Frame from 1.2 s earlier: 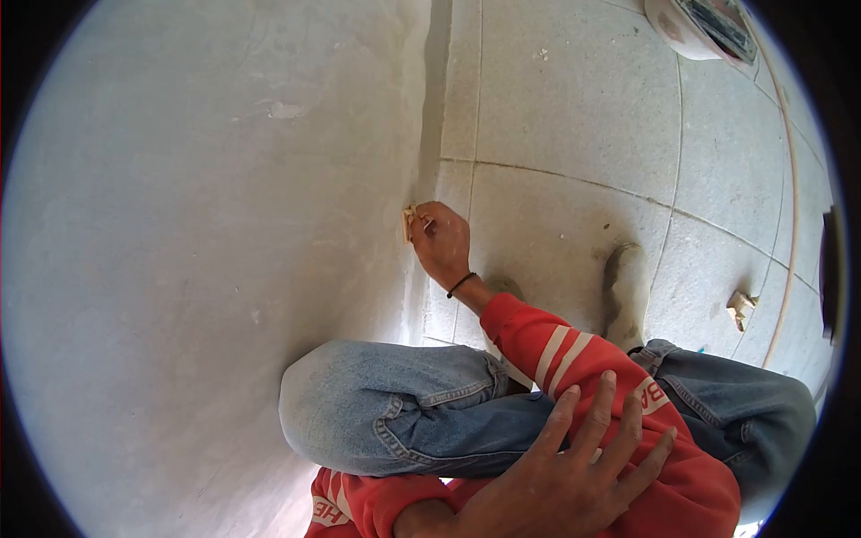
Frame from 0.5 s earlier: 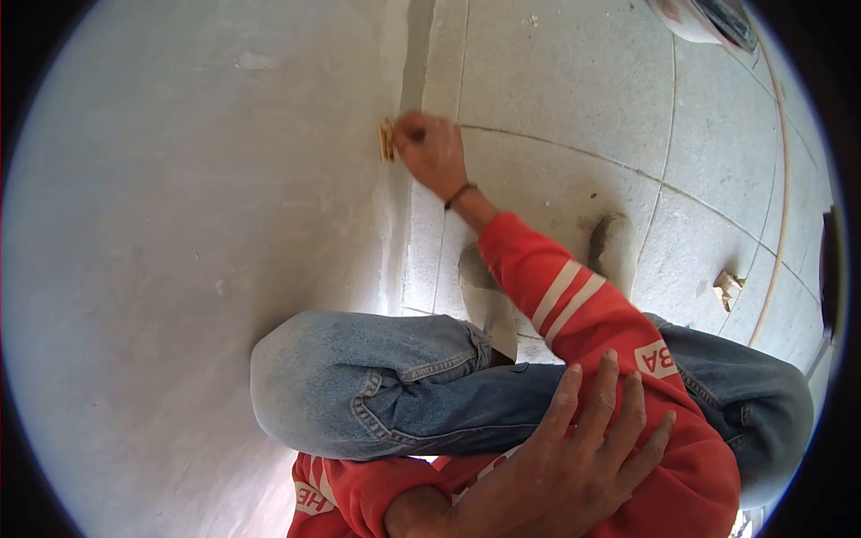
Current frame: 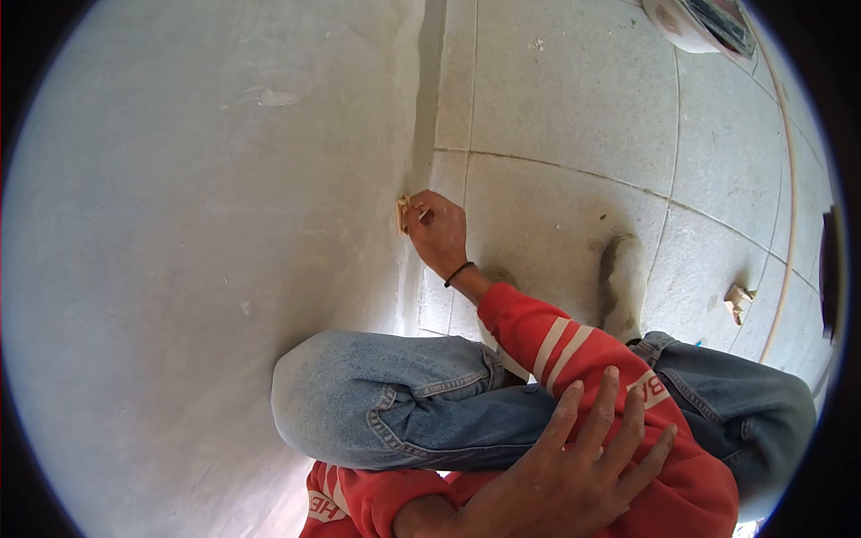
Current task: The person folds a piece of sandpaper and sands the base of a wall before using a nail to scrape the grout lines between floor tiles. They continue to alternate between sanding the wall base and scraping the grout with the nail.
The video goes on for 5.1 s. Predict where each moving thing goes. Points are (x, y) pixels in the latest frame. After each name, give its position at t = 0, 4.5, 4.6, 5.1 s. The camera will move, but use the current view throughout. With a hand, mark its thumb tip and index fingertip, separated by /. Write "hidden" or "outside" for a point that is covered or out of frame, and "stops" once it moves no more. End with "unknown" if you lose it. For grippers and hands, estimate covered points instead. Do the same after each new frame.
folded sandpaper: (402, 214) (404, 196) (408, 224) (413, 216)

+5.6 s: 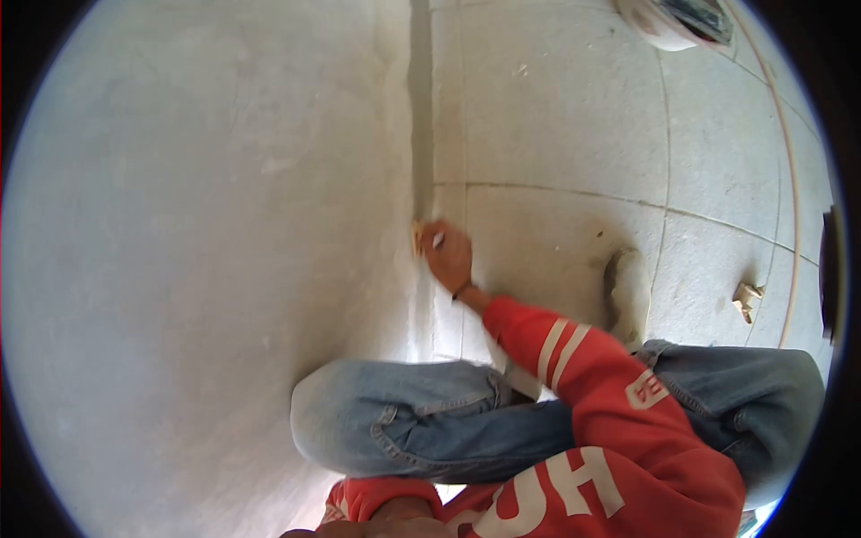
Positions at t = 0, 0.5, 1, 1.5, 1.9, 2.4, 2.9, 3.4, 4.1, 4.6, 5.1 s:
folded sandpaper: (418, 238) (407, 202) hidden hidden hidden hidden hidden hidden hidden hidden outside
white bucket with trowel: (675, 19) (675, 19) (675, 19) (675, 19) (675, 19) (675, 19) (668, 0) hidden (721, 20) (733, 42) (722, 40)
right hand: (426, 240)/(427, 241) (414, 196)/(416, 202) unknown

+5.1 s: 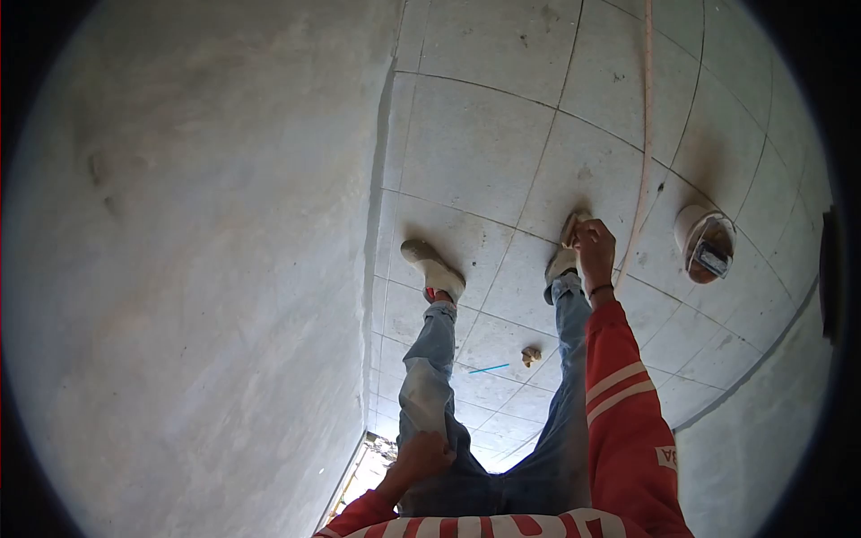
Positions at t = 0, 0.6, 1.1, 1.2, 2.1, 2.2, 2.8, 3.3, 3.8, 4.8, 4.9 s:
folded sandpaper: (569, 233) (445, 131) (427, 116) (423, 132) (376, 161) (379, 131) (373, 173) (370, 189) (383, 192) (400, 163) (402, 160)
long metal nail: hidden (359, 269) (347, 228) (350, 229) (311, 265) (325, 274) (357, 272) (363, 277) (336, 307) (382, 238) (384, 236)
left hand: (453, 450)/(444, 451) (350, 253)/(357, 241) (337, 238)/(337, 224) (342, 237)/(342, 225) (335, 267)/(333, 261) (341, 269)/(341, 266) (360, 267)/(361, 267) (363, 275)/(367, 274) (345, 305)/(344, 308) (384, 243)/(382, 242) (386, 241)/(384, 239)
right hand: (580, 225)/(579, 228) (448, 129)/(449, 127) (430, 111)/(430, 112) (421, 124)/(422, 126) (381, 154)/(381, 155) (381, 134)/(381, 135) (374, 169)/(377, 170) (373, 182)/(375, 182) (383, 187)/(385, 187) unknown

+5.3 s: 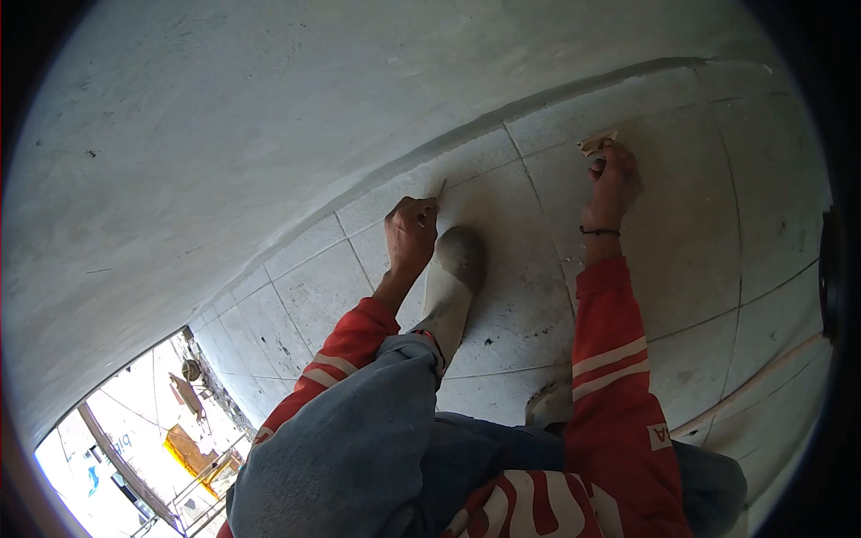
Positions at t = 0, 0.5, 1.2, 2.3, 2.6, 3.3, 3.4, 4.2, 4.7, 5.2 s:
folded sandpaper: (597, 141) (502, 119) (404, 167) (428, 152) (418, 157) (368, 188) (403, 173) (472, 146) stops
long metal nail: (440, 194) (381, 243) (357, 262) (373, 266) (375, 263) (364, 249) (359, 232) (367, 203) (376, 196) (364, 203)
left hand: (423, 203)/(425, 197) (379, 253)/(380, 252) (360, 270)/(365, 272) (372, 273)/(378, 275) (372, 273)/(380, 275) (364, 256)/(371, 256) (360, 241)/(365, 241) (370, 214)/(366, 204) (378, 208)/(375, 199) (365, 214)/(363, 206)
right hand: (605, 143)/(603, 142) (509, 120)/(507, 122) (412, 165)/(414, 168) (422, 151)/(422, 159) (415, 158)/(415, 162) (378, 182)/(380, 185) (408, 171)/(409, 173) (478, 146)/(478, 148) stops

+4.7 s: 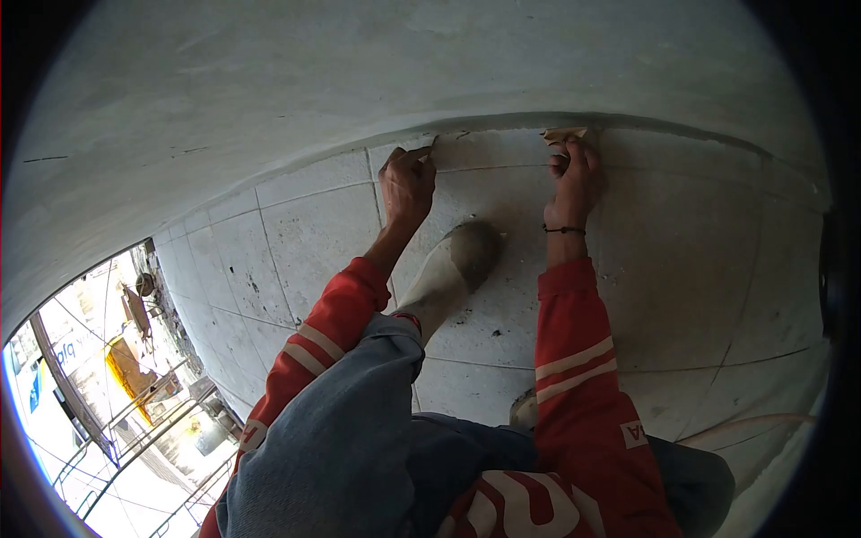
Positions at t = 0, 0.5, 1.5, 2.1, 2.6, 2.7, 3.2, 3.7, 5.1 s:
long metal nail: (432, 147) (412, 149) (368, 161) (398, 152) (376, 155) (367, 161) (363, 164) (369, 169) (461, 215)
left hand: (431, 161)/(428, 149) (410, 162)/(410, 152) (371, 173)/(369, 161) (395, 164)/(393, 156) (374, 167)/(372, 158) (365, 170)/(363, 162) (360, 178)/(359, 170) (370, 175)/(367, 168) (455, 219)/(453, 222)

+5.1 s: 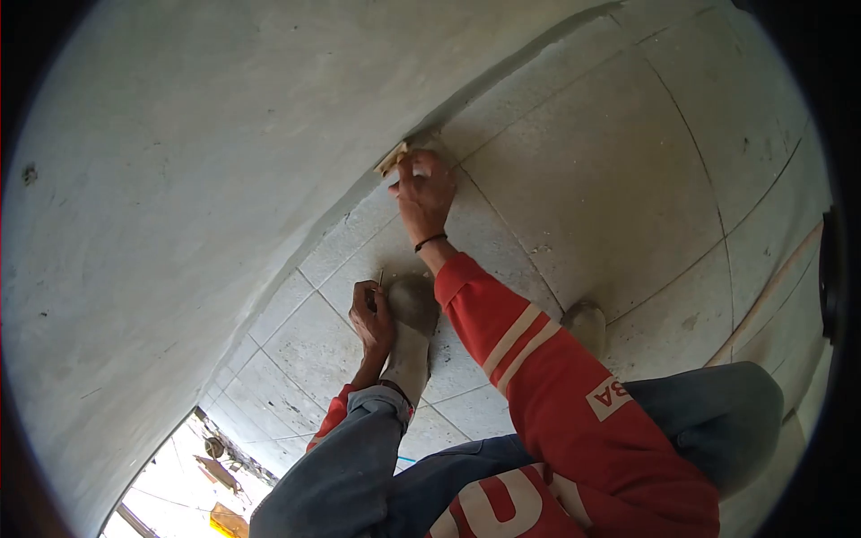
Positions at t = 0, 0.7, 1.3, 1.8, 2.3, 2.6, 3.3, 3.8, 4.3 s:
folded sandpaper: (393, 159) (411, 134) (424, 132) (483, 86) (528, 55) (425, 132) (471, 90) (459, 99) (668, 23)
long metal nail: (381, 281) (379, 281) (382, 282) (380, 283) (382, 285) (384, 282) (383, 286) (369, 320) hidden
left hand: (377, 288)/(378, 290) (375, 286)/(377, 289) (377, 287)/(377, 290) (378, 288)/(379, 290) (377, 290)/(380, 292) (380, 288)/(381, 291) (378, 292)/(378, 293) (365, 322)/(370, 325) (445, 323)/(444, 328)
right hand: (407, 149)/(410, 152) (413, 135)/(415, 139) (438, 125)/(437, 129) (481, 89)/(478, 93) (522, 64)/(519, 65) (443, 122)/(443, 128) (468, 93)/(468, 99) (466, 99)/(467, 104) (680, 40)/(667, 39)

